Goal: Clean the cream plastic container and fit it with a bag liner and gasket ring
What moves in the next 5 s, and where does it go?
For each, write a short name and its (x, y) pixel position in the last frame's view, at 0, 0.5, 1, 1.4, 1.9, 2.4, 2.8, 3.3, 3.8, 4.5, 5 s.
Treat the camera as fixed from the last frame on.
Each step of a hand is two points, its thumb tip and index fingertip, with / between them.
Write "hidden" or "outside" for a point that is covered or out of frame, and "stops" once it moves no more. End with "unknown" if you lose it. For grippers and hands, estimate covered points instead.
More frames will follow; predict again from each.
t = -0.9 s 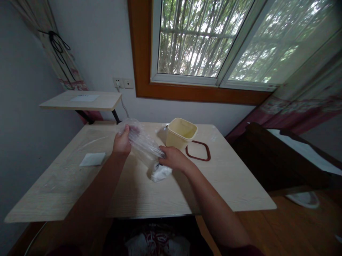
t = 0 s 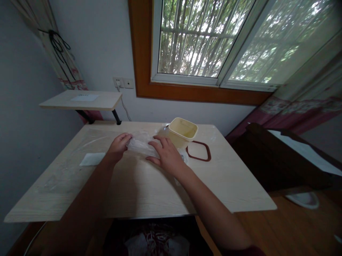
clear plastic bag with crumpled tissue trash: (151, 145) (151, 146) (146, 141) (146, 148) (147, 153) (147, 155) (148, 155) (147, 154) (152, 153) stops
left hand: (133, 136)/(132, 138) (131, 137)/(130, 135) (135, 136)/(133, 126) (138, 134)/(137, 130) (116, 129)/(126, 134) (127, 129)/(127, 136) (127, 130)/(127, 136) (107, 129)/(109, 132) (148, 155)/(154, 151) (136, 149)/(138, 151) (130, 150)/(132, 153)
right hand: (148, 158)/(148, 144) (154, 142)/(150, 136) (147, 150)/(147, 134) (144, 158)/(144, 140) (154, 158)/(153, 156) (154, 158)/(154, 157) (154, 159)/(155, 157) (155, 159)/(156, 157) (154, 158)/(155, 157) (156, 159)/(157, 157) (156, 158)/(158, 157)

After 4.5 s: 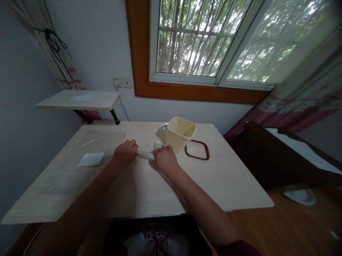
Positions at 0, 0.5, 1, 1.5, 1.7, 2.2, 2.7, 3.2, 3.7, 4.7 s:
clear plastic bag with crumpled tissue trash: (149, 155) (150, 155) (173, 157) (175, 157) (175, 157) (174, 158) (169, 156) (157, 165) (147, 149) (145, 149)
left hand: (135, 149)/(137, 151) (129, 150)/(131, 153) (133, 151)/(135, 154) (129, 147)/(133, 140) (130, 143)/(135, 145) (143, 141)/(146, 144) (127, 129)/(133, 138) (139, 144)/(142, 131) (148, 149)/(150, 148) (138, 150)/(141, 150)
right hand: (154, 159)/(156, 157) (155, 158)/(157, 156) (145, 157)/(148, 156) (148, 154)/(151, 157) (148, 152)/(151, 156) (146, 157)/(149, 157) (140, 156)/(147, 156) (147, 141)/(145, 143) (152, 139)/(150, 143) (169, 139)/(168, 148)

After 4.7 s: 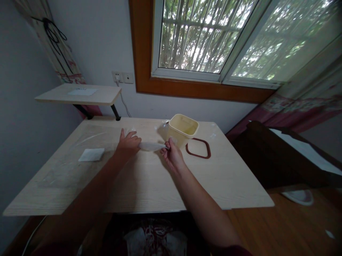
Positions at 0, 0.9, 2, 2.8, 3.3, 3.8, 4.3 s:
clear plastic bag with crumpled tissue trash: (145, 146) (127, 148) (124, 148) (124, 148) (122, 149) (125, 148) (126, 148)
left hand: (139, 147)/(142, 147) (158, 149)/(153, 153) (156, 152)/(155, 148) (160, 155)/(162, 141) (154, 147)/(157, 141) (155, 150)/(158, 140) (159, 154)/(157, 152)
right hand: (171, 136)/(170, 145) (170, 140)/(168, 153) (160, 147)/(159, 150) (164, 144)/(165, 148) (168, 142)/(163, 144) (158, 149)/(157, 146) (165, 143)/(163, 147)

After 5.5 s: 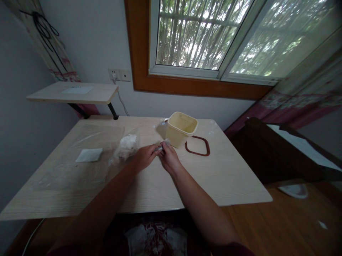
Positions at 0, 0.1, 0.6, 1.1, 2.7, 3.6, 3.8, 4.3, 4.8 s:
clear plastic bag with crumpled tissue trash: (127, 147) (126, 147) (124, 147) (124, 148) (130, 143) (133, 141) (133, 139) (135, 139) (139, 138)
left hand: (159, 151)/(160, 151) (159, 151)/(160, 150) (159, 152)/(162, 146) (154, 146)/(157, 145) (155, 153)/(155, 150) (152, 152)/(153, 152) (151, 151)/(152, 151) (151, 150)/(154, 148) (153, 152)/(156, 147)
right hand: (163, 142)/(161, 146) (165, 141)/(163, 146) (166, 141)/(164, 146) (165, 142)/(164, 139) unknown

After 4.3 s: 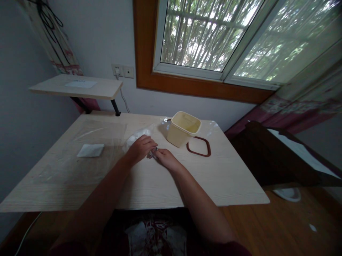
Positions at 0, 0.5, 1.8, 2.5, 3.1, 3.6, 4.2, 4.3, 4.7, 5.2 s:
clear plastic bag with crumpled tissue trash: (139, 137) (143, 135) (152, 136) (157, 137) stops
right hand: (152, 150)/(150, 157) (158, 144)/(160, 153) (156, 146)/(155, 153) (161, 144)/(161, 146) (158, 148)/(158, 148) (156, 149)/(159, 146) (163, 145)/(164, 144) (164, 144)/(165, 144) (160, 144)/(162, 144) (161, 143)/(158, 144)

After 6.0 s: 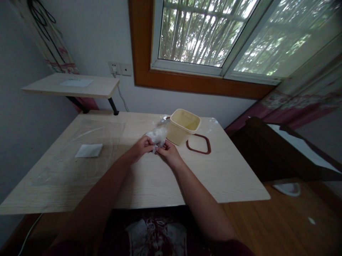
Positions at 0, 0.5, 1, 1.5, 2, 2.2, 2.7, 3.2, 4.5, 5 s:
left hand: (155, 147)/(151, 145) (157, 152)/(153, 146) (155, 150)/(152, 146) (153, 150)/(152, 146) (156, 149)/(152, 146) (156, 149)/(152, 147) (157, 148)/(155, 145) (155, 146)/(156, 145) (147, 141)/(147, 141) (153, 147)/(152, 141)
right hand: (155, 149)/(156, 144) (156, 149)/(159, 149) (156, 149)/(157, 149) (155, 151)/(155, 148) (156, 148)/(158, 148) (157, 148)/(160, 148) (158, 146)/(160, 146) (157, 147)/(159, 144) (164, 142)/(164, 145) (167, 141)/(166, 142)

